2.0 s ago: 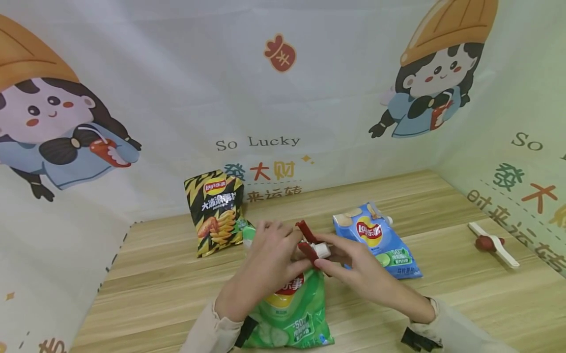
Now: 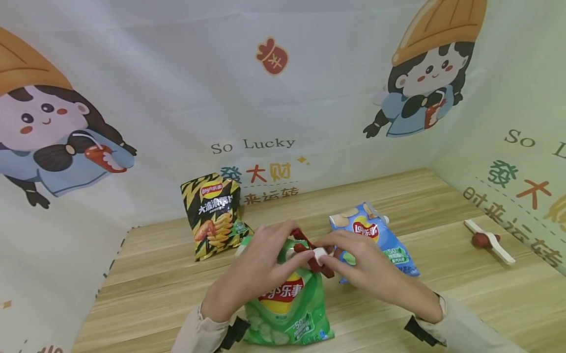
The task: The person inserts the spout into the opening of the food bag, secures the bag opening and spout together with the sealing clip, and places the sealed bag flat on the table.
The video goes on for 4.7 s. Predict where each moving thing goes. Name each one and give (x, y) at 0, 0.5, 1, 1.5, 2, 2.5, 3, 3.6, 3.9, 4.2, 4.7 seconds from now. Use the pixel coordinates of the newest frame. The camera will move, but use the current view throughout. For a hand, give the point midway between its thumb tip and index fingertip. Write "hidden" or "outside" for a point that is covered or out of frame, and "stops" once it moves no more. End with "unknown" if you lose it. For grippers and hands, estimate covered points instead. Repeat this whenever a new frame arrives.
green Lay's chip bag: (285, 296) (284, 298) (282, 301) (280, 305) (279, 306) (279, 304) (280, 302) (284, 296) stops
dark red sealing clip: (310, 257) (311, 261) (313, 267) (312, 271) (311, 274) (309, 268) (306, 261) (313, 259) stops
left hand: (303, 241) (303, 244) (305, 249) (302, 251) (302, 252) (300, 247) (290, 230) (296, 231) (297, 232) (296, 234) (301, 236)
right hand: (307, 246) (306, 249) (306, 253) (307, 257) (307, 255) (298, 259) (297, 257) (300, 255) (300, 257) (299, 258) (300, 254)

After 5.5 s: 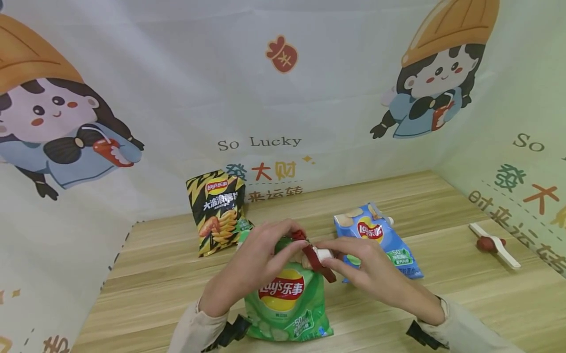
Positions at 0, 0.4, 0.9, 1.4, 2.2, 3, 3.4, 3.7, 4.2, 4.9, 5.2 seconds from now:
green Lay's chip bag: (285, 292) (280, 293) (283, 293) (291, 290) (275, 267) (278, 258) (277, 256) (273, 260) (251, 270) stops
dark red sealing clip: (314, 258) (312, 259) (312, 253) (316, 248) (306, 223) (305, 220) (304, 221) (294, 234) stops
white capped spout: (324, 255) (324, 257) (323, 251) (328, 246) (322, 219) (318, 214) hidden hidden hidden (317, 222) (317, 222)
left hand: (300, 236) (299, 239) (298, 233) (280, 226) (266, 266) (267, 262) (267, 262) (258, 251) (217, 243) (199, 230) (196, 230)
right hand: (311, 249) (310, 250) (308, 248) (309, 246) (307, 221) (304, 215) (303, 207) (281, 213) (241, 216) (227, 226) (223, 226)

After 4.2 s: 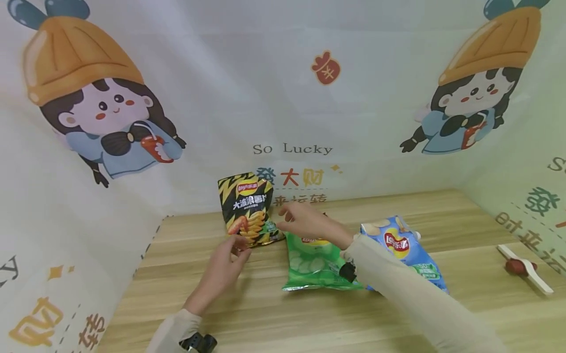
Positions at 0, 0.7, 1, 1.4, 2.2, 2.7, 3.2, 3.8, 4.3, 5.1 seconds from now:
black and yellow Lay's chip bag: (248, 209) (246, 210) (241, 217) (235, 221) (231, 212) (272, 220) (311, 249) (340, 275) (338, 286) (340, 294)
left hand: (246, 241) (228, 228) (225, 228) (223, 231) (217, 228) (253, 239) (286, 271) (308, 291) (297, 256) (330, 240)
right hand: (272, 217) (255, 225) (251, 225) (250, 225) (255, 220) (297, 233) (335, 241) (343, 233) (335, 242) (334, 252)

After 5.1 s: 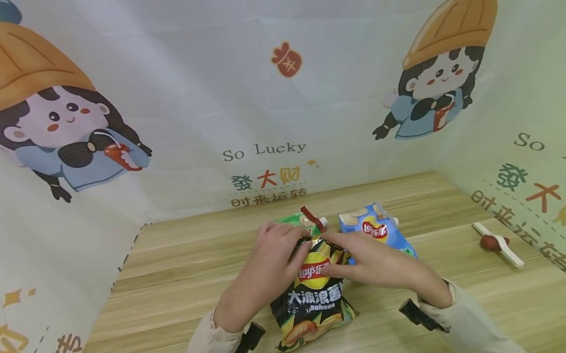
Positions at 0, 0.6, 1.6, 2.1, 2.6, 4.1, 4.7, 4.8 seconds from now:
black and yellow Lay's chip bag: (310, 292) (302, 287) (304, 285) (299, 286) stops
white sealing clip: (501, 243) (501, 243) (496, 238) (495, 237) (473, 246) (327, 280) (307, 281) (308, 282)
dark red capped spout: (491, 243) (491, 243) (490, 242) (489, 241) (475, 252) (338, 269) (320, 268) (323, 269)
left hand: (303, 236) (294, 228) (294, 224) (317, 224) (372, 269) (300, 278) (286, 282) (287, 283)
right hand: (308, 248) (312, 246) (437, 215) (470, 234) (449, 248) (321, 270) (304, 269) (305, 271)

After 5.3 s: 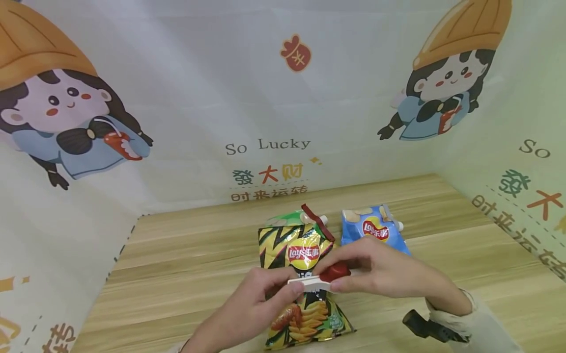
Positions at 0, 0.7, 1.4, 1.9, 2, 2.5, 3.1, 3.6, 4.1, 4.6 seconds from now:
white sealing clip: (317, 285) (314, 276) (316, 290) (301, 250) (280, 245) (219, 249) (223, 275) (228, 278) (232, 278) (238, 279)
dark red capped spout: (334, 273) (327, 268) (324, 263) (325, 251) (328, 247) (332, 240) (335, 234) (337, 228) (340, 225) (343, 222)
left hand: (294, 283) (281, 270) (276, 264) (245, 255) (228, 253) (183, 253) (194, 272) (202, 280) (204, 273) (237, 246)
right hand: (314, 273) (308, 265) (310, 261) (315, 248) (317, 245) (322, 238) (325, 230) (327, 223) (329, 220) (333, 217)

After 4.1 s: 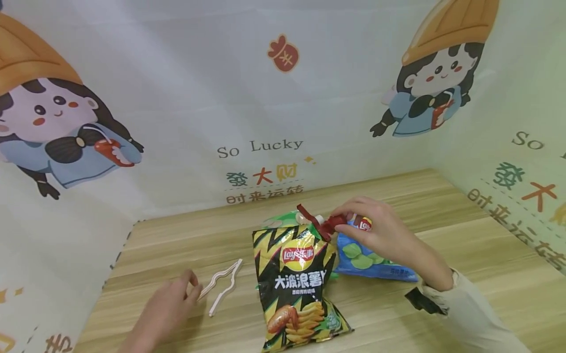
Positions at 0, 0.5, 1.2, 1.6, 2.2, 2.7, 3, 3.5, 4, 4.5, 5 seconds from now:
black and yellow Lay's chip bag: (296, 284) (296, 284) (298, 284) (297, 285) (297, 291) (295, 295) (293, 299) (291, 301) (291, 302) (292, 304) (293, 308)
dark red capped spout: (334, 225) (337, 221) (334, 224) (332, 228) (331, 233) (323, 251) (320, 254) (316, 256) (317, 254) (316, 259) (316, 261)
left hand: (200, 278) (231, 249) (283, 226) (281, 224) (281, 232) (279, 241) (296, 250) (302, 260) (305, 257) (307, 263) (309, 263)
right hand: (323, 220) (327, 217) (324, 216) (322, 218) (321, 222) (314, 237) (310, 242) (305, 249) stops

